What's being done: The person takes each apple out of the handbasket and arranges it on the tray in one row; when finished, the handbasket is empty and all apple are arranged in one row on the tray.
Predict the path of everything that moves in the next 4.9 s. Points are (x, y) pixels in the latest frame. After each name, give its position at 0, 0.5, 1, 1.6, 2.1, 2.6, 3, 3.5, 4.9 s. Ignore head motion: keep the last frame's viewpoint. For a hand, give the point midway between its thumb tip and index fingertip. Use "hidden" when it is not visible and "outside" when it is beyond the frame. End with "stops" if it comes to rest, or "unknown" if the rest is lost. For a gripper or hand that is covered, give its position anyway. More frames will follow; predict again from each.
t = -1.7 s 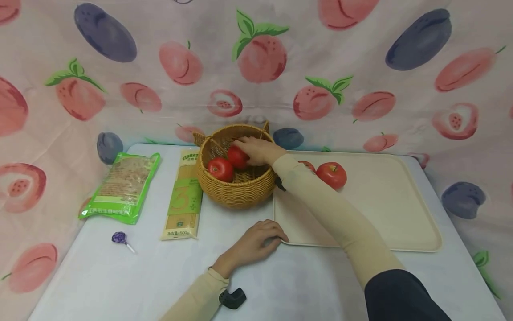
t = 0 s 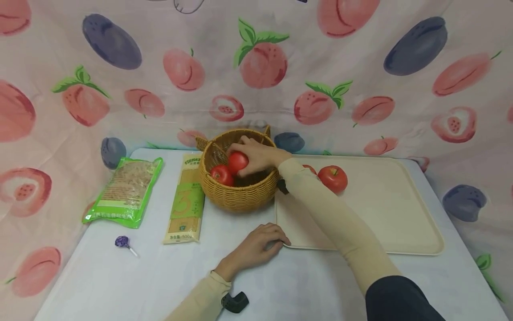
red apple: (240, 162) (240, 156) (249, 153) (260, 152) (266, 148) (275, 148) (284, 151) (293, 157) (316, 171)
right hand: (234, 165) (235, 155) (244, 151) (253, 149) (262, 144) (270, 144) (278, 145) (287, 151) (309, 165)

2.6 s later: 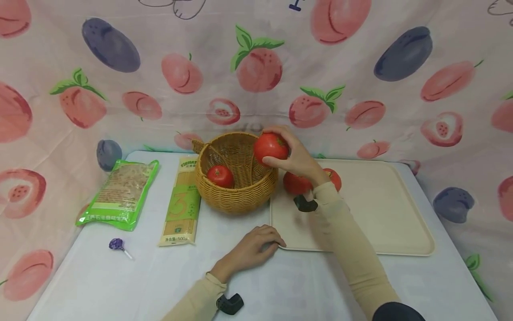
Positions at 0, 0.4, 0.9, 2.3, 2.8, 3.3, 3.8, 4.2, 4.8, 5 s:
red apple: (271, 150) (280, 152) (288, 158) (310, 173) (318, 173) (328, 174) (339, 173) (344, 174) (352, 175) (355, 176)
right hand: (266, 145) (274, 147) (282, 153) (304, 166) (311, 167) (323, 166) (334, 164) (339, 165) (348, 165) (352, 165)

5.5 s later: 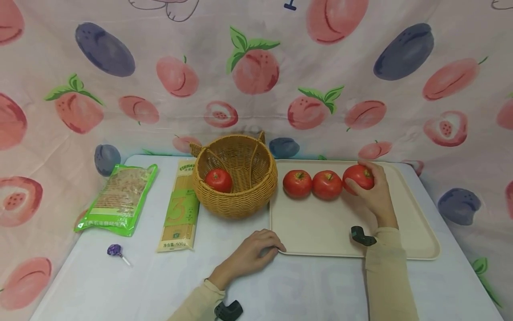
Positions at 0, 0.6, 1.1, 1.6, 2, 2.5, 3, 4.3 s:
right hand: (354, 170) (352, 176) (352, 175) (354, 175) (353, 175) (354, 174) (359, 169) (310, 168)

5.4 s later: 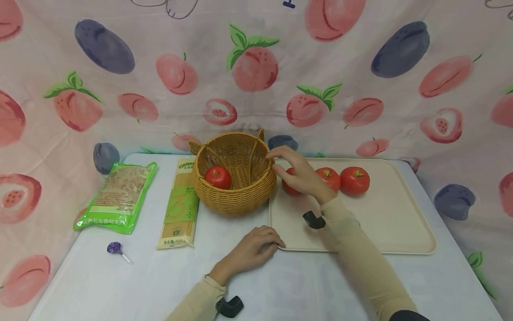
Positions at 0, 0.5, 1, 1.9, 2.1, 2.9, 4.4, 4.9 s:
right hand: (272, 162) (254, 167) (245, 169) (231, 175) (229, 176) (222, 178) stops

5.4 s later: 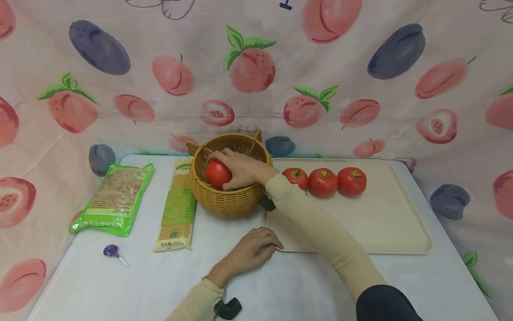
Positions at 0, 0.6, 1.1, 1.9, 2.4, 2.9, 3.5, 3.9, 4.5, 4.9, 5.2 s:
red apple: (220, 173) (226, 163) (243, 154) (276, 150) (291, 158) (313, 163) (329, 163) (336, 164) (344, 166) (349, 167) (356, 168)
right hand: (216, 173) (225, 163) (244, 153) (278, 150) (293, 157) (313, 160) (328, 163) (336, 162) (343, 165) (349, 165) (355, 166)

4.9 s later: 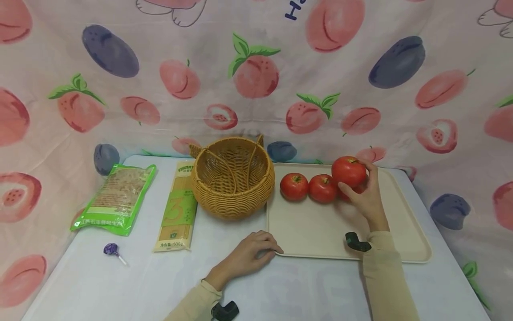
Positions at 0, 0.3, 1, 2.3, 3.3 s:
red apple: (350, 173) (356, 174) (371, 175) (383, 187) (381, 189)
right hand: (349, 171) (356, 172) (371, 173) (386, 185) (383, 187)

